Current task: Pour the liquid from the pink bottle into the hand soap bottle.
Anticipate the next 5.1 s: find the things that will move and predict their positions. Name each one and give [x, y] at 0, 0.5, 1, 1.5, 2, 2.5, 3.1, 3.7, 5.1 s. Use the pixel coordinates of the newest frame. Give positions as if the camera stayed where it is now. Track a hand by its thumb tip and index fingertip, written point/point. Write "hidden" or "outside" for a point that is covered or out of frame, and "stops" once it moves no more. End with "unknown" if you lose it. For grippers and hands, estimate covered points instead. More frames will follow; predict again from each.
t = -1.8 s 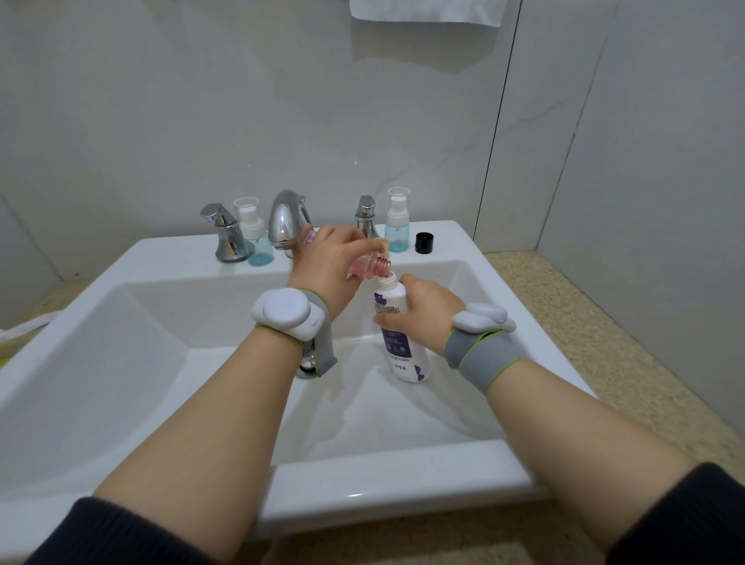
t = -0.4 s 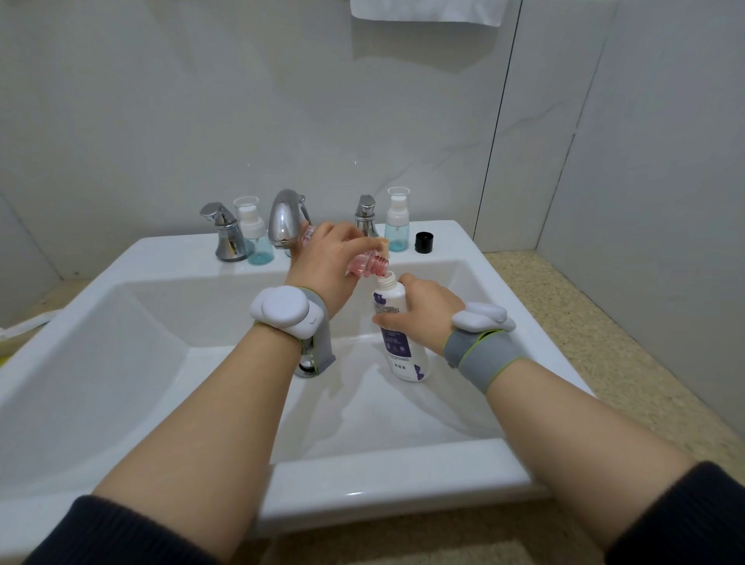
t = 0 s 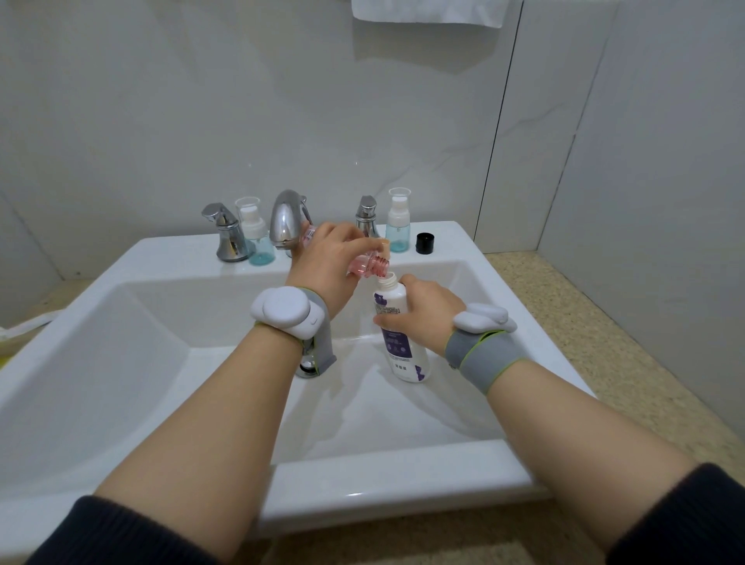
pink translucent bottle: [345, 250] [344, 251] [345, 251] [345, 251] [346, 249] [347, 247] [348, 245] [349, 242] [366, 227]
left hand: [353, 265]/[378, 243] [352, 266]/[379, 242] [353, 264]/[379, 242] [353, 262]/[379, 241] [351, 265]/[379, 244] [349, 266]/[380, 249] [345, 267]/[377, 249] [343, 263]/[380, 246] [352, 241]/[399, 240]

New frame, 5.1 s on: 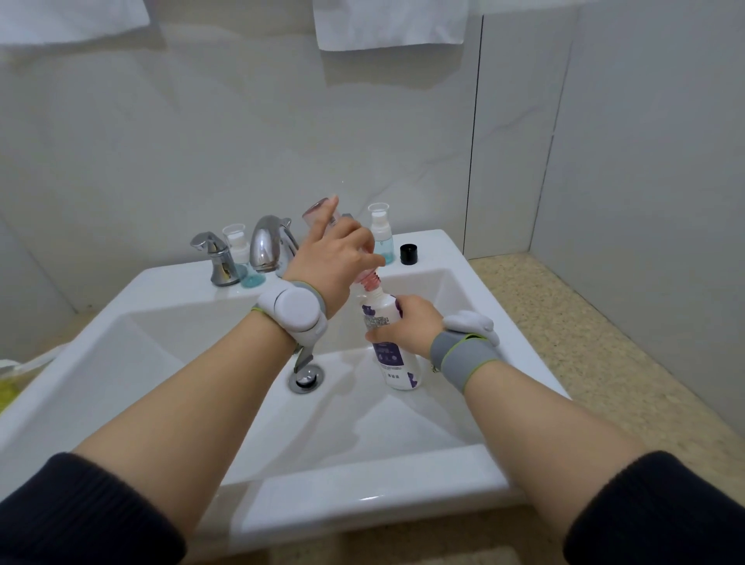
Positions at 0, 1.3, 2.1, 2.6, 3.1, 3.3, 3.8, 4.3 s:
pink translucent bottle: [343, 245] [339, 248] [345, 243] [361, 240] [356, 239] [334, 239] [334, 260] [315, 313]
left hand: [331, 259]/[377, 254] [331, 256]/[367, 257] [331, 247]/[373, 259] [329, 255]/[356, 275] [345, 244]/[378, 257] [333, 247]/[366, 246] [354, 273]/[369, 249] [338, 303]/[321, 283]

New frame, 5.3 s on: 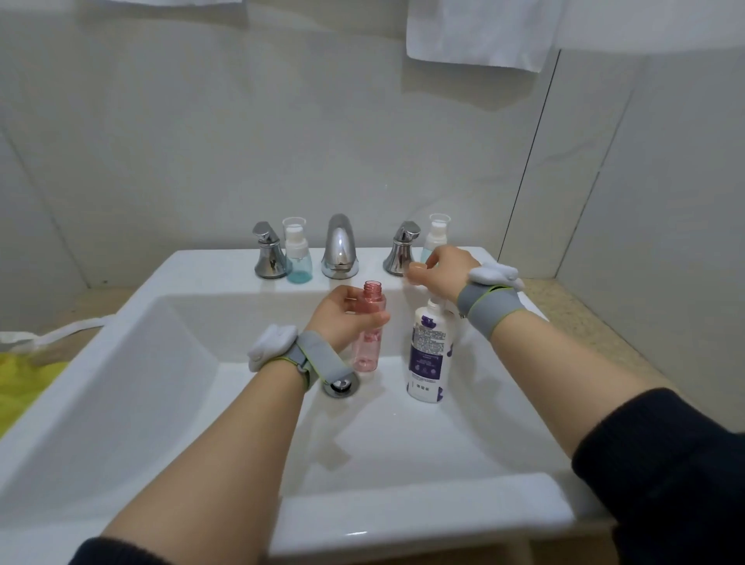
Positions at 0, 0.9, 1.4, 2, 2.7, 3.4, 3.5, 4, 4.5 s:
pink translucent bottle: [369, 327] [364, 334] [359, 337] [360, 336] [361, 336] [364, 330] [365, 330] [371, 324] [378, 306]
peach bottle cap: [416, 273] [420, 261] [389, 293] [392, 302] [391, 303] [393, 302] [395, 302] [404, 292] [410, 282]
left hand: [387, 313]/[370, 297] [388, 322]/[384, 303] [392, 322]/[387, 305] [387, 331]/[388, 314] [388, 332]/[389, 313] [394, 329]/[392, 303] [394, 329]/[392, 304] [389, 347]/[382, 331] [390, 328]/[372, 316]
right hand: [412, 269]/[429, 276] [417, 262]/[420, 242] [393, 297]/[382, 276] [385, 286]/[385, 277] [386, 285]/[386, 289] [384, 276]/[411, 305] [387, 272]/[409, 308] [395, 266]/[407, 290] [401, 265]/[417, 278]

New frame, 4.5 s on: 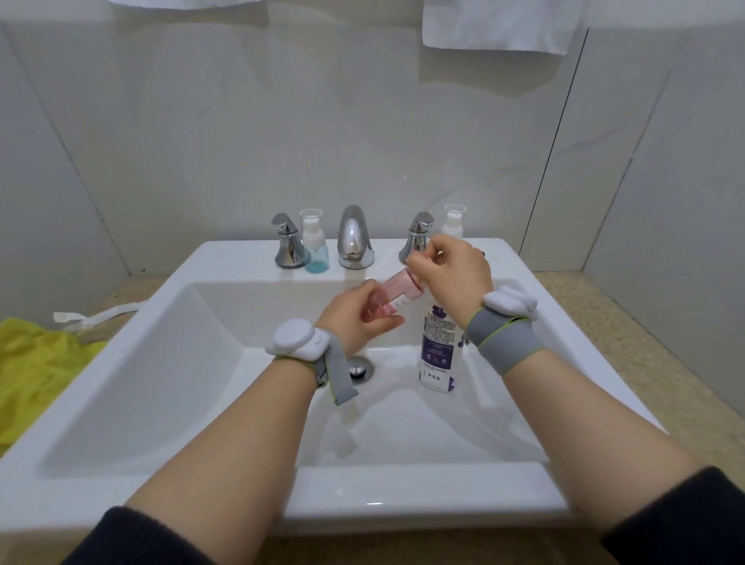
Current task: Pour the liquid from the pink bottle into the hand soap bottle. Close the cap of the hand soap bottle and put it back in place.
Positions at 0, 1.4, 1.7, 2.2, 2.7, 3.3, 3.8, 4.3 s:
pink translucent bottle: [391, 296] [385, 231] stops
white and purple hand soap bottle: [441, 344] [441, 344] [441, 344] [441, 344] [441, 342] [408, 332] [399, 338] [398, 339]
peach bottle cap: [421, 273] [387, 188] stops
black bottle cap: hidden hidden hidden [472, 259] [477, 259] [446, 264] [422, 278] [420, 288]
left hand: [401, 317]/[384, 306] [374, 332]/[367, 308] [369, 343]/[372, 322] [434, 344]/[416, 295] [461, 340]/[439, 314] [430, 328]/[419, 307] [423, 330]/[415, 308] [423, 334]/[419, 312]
right hand: [413, 255]/[429, 268] [377, 194]/[385, 180] [398, 172]/[407, 159] [476, 253]/[486, 239] [464, 268]/[477, 260] [442, 264]/[446, 254] [427, 283]/[417, 262] [414, 290]/[412, 274]

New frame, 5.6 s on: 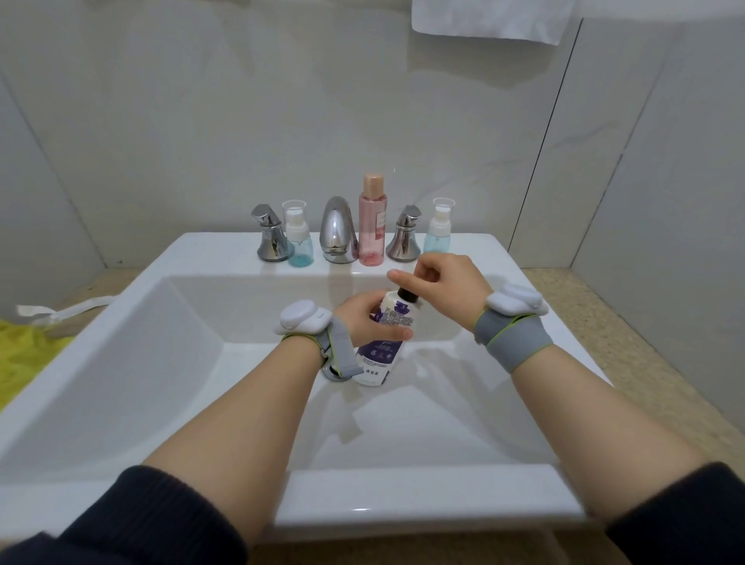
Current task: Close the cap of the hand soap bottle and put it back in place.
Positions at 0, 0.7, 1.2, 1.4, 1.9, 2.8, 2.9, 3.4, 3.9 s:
white and purple hand soap bottle: [385, 337] [387, 337] [388, 338] [387, 338] [393, 336] [406, 299] [419, 284] [486, 212] [478, 211]
black bottle cap: [410, 291] [418, 289] [416, 294] [419, 291] [424, 285] [426, 244] [439, 226] [505, 149] [492, 154]
left hand: [415, 333]/[410, 307] [415, 335]/[410, 315] [416, 335]/[415, 315] [415, 337]/[413, 316] [422, 333]/[414, 311] [407, 319]/[402, 286] [409, 308]/[402, 277] [398, 311]/[403, 300] [398, 313]/[404, 304]
right hand: [390, 273]/[420, 287] [400, 279]/[423, 294] [404, 276]/[439, 294] [403, 288]/[430, 303] [414, 285]/[439, 302] [403, 276]/[412, 267] [417, 258]/[427, 256] [480, 179]/[497, 187] [471, 193]/[485, 192]

